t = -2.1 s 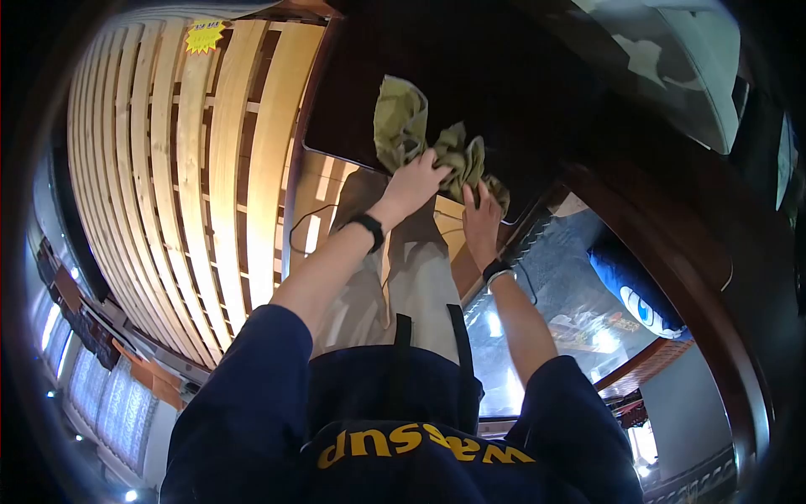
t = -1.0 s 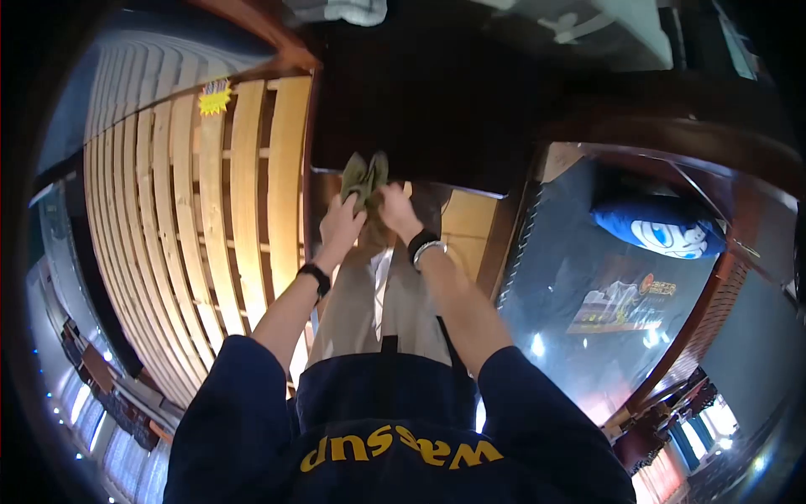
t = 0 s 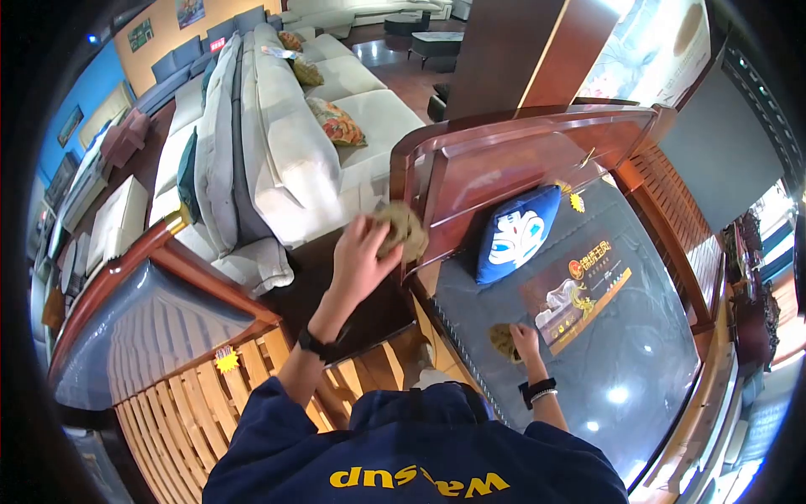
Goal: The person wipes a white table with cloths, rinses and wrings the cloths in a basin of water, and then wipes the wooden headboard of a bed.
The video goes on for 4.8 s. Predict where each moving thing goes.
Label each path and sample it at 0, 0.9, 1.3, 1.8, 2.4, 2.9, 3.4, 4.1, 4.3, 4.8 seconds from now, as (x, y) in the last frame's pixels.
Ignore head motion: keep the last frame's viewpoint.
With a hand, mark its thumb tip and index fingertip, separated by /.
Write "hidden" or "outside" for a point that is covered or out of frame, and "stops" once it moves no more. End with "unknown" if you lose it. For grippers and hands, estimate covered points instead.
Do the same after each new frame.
olive green cloth: (402, 232) (418, 128) (426, 138) (410, 154) (409, 155) (405, 153) (411, 154) (416, 149) (417, 147) (454, 141)
olive green cloth: (505, 340) (442, 116) (505, 125) (465, 131) (518, 125) (436, 181) (526, 138) (468, 146) (461, 129) (500, 113)
left hand: (396, 244)/(386, 226) (422, 151)/(408, 124) (428, 148)/(411, 130) (416, 167)/(397, 151) (410, 164)/(395, 142) (408, 166)/(390, 147) (414, 170)/(391, 151) (417, 169)/(397, 149) (418, 166)/(400, 146) (461, 139)/(438, 118)
right hand: (511, 326)/(512, 328) (435, 142)/(437, 128) (506, 115)/(506, 108) (451, 153)/(447, 134) (512, 124)/(513, 112) (424, 195)/(424, 173) (508, 133)/(526, 123) (443, 169)/(445, 140) (456, 146)/(456, 128) (493, 113)/(498, 115)

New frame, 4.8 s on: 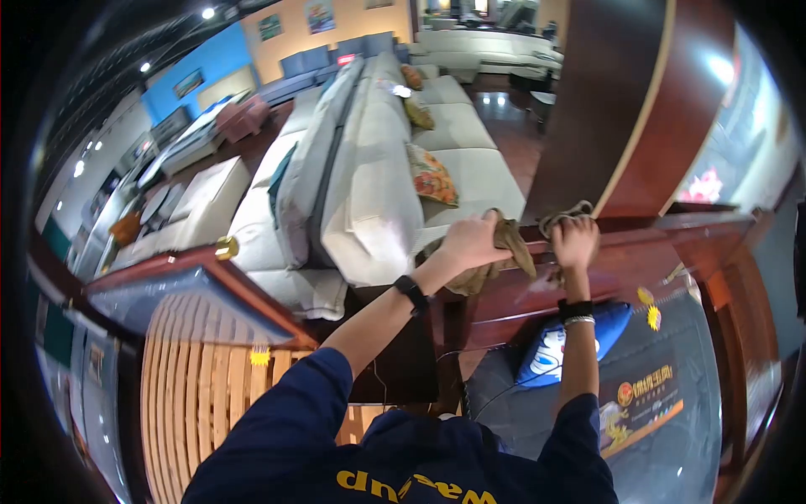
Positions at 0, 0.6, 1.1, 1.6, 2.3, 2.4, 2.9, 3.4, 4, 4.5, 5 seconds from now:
olive green cloth: (499, 252) (496, 254) (496, 251) (503, 250) (498, 254) (490, 253) (453, 246) (442, 257) (434, 266) (432, 308) (439, 251)
olive green cloth: (565, 224) (591, 225) (610, 233) (652, 229) (570, 235) (550, 237) (507, 239) (507, 226) (504, 218) stops
left hand: (507, 252)/(489, 220) (509, 251)/(489, 225) (509, 249)/(488, 224) (514, 243)/(491, 227) (509, 244)/(487, 223) (504, 246)/(483, 223) (453, 266)/(446, 235) (446, 280)/(432, 253) (425, 287)/(418, 259) (438, 326)/(431, 295) (453, 268)/(441, 231)
right hand: (557, 223)/(563, 225) (581, 234)/(589, 218) (598, 233)/(610, 225) (644, 220)/(649, 224) (554, 250)/(564, 235) (532, 250)/(546, 241) (483, 256)/(496, 245) (480, 231)/(501, 236) (497, 215)/(508, 224) stops

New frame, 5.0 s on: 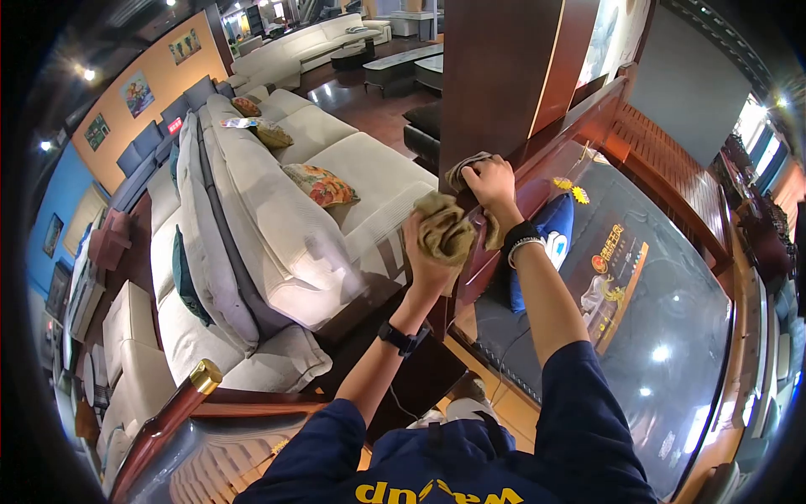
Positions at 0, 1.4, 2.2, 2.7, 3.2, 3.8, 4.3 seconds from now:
olive green cloth: (443, 229) (446, 244) (439, 247) (424, 263) (452, 231) (467, 217) (466, 222)
olive green cloth: (469, 171) (473, 188) (512, 170) (551, 150) (537, 185) (555, 162) (575, 160)
left hand: (466, 237)/(435, 210) (460, 245)/(427, 225) (406, 237)/(426, 222) (415, 249)/(402, 235) (450, 243)/(437, 207) (467, 220)/(449, 196) (457, 232)/(437, 193)
right hand: (467, 170)/(471, 173) (467, 207)/(467, 191) (505, 186)/(506, 172) (548, 155)/(550, 144) (521, 194)/(522, 187) (538, 168)/(544, 158) (571, 152)/(562, 151)

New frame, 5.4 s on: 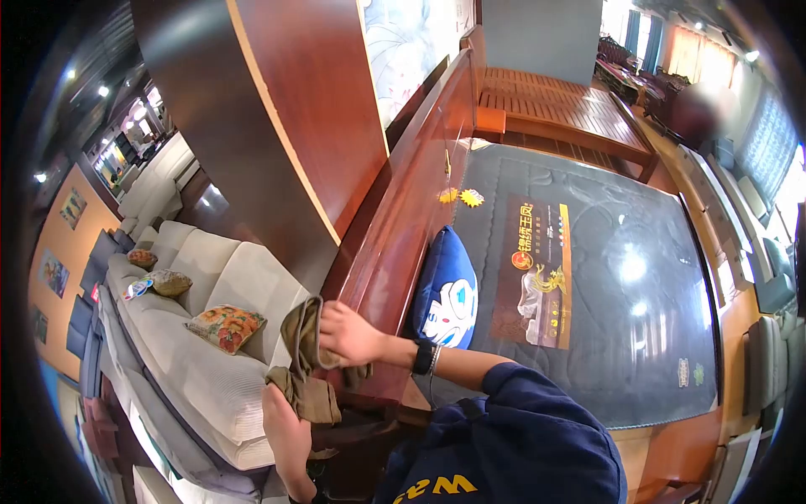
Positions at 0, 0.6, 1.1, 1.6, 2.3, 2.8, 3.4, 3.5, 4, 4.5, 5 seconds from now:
olive green cloth: (306, 397) (306, 421) (337, 428) (282, 425) (299, 433) (299, 434) (300, 436) (301, 439) (336, 479) outside outside
olive green cloth: (306, 334) (321, 305) (325, 306) (294, 373) (400, 212) (409, 315) (388, 402) (393, 413) (414, 427) (423, 485) (465, 458)
left hand: (297, 415)/(270, 384) (288, 420)/(287, 405) (317, 429)/(326, 413) (306, 427)/(285, 409) (309, 430)/(278, 430) (312, 428)/(279, 430) (308, 430)/(275, 429) (306, 431)/(274, 427) (338, 490)/(319, 477) (393, 497)/(400, 503) (428, 491)/(422, 480)
right hand: (326, 356)/(319, 339) (317, 303)/(328, 297) (315, 302)/(323, 297) (310, 387)/(299, 358) (394, 217)/(393, 211) (390, 310)/(393, 310) (397, 396)/(391, 397) (398, 395)/(390, 400) (409, 411)/(397, 410) (438, 496)/(420, 479) (475, 477)/(467, 461)

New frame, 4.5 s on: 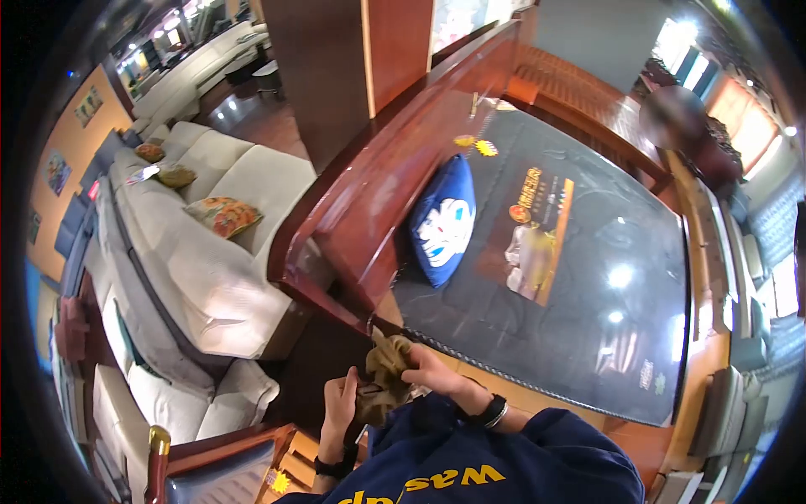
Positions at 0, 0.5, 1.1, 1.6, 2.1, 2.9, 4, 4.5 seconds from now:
olive green cloth: (371, 401) (395, 391) (477, 334) (480, 312) (468, 317) (448, 326) (430, 310) (384, 330)
olive green cloth: (390, 360) (439, 341) (489, 291) (501, 274) (488, 304) (451, 299) (439, 317) (463, 312)
left hand: (355, 376)/(360, 386) (393, 374)/(390, 358) (473, 313)/(468, 310) (471, 287)/(466, 284) (471, 324)/(455, 309) (433, 306)/(422, 307) (421, 311)/(413, 308) (360, 331)/(362, 326)
right hand: (403, 377)/(389, 354) (444, 364)/(439, 346) (495, 301)/(490, 294) (510, 276)/(505, 269) (485, 284)/(482, 282) (472, 294)/(465, 292) (451, 319)/(443, 310) (471, 280)/(458, 295)

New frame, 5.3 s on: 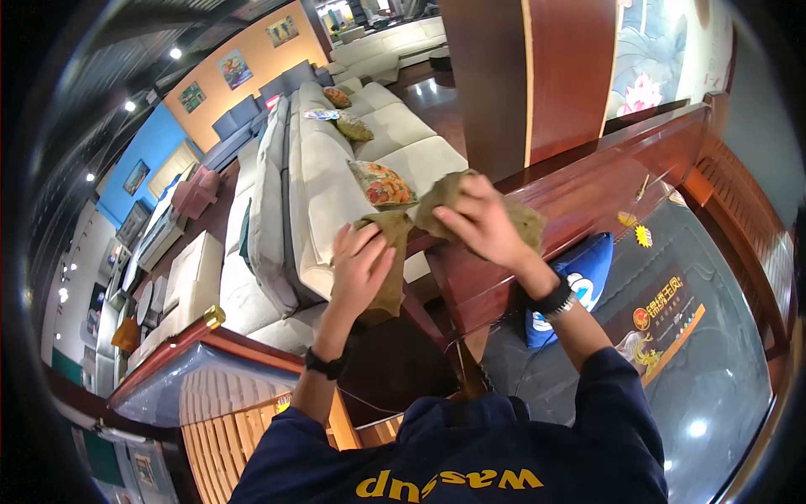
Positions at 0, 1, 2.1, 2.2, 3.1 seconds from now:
olive green cloth: (384, 258) (421, 232) (431, 229) (435, 228) (446, 226)
olive green cloth: (472, 210) (492, 207) (616, 142) (620, 139) (518, 240)
left hand: (391, 254)/(382, 242) (446, 228)/(428, 206) (444, 229)/(425, 209) (447, 227)/(428, 206) (449, 216)/(433, 202)
right hand: (446, 217)/(448, 210) (464, 215)/(473, 213) (604, 136)/(613, 136) (609, 134)/(619, 134) (494, 249)/(509, 232)

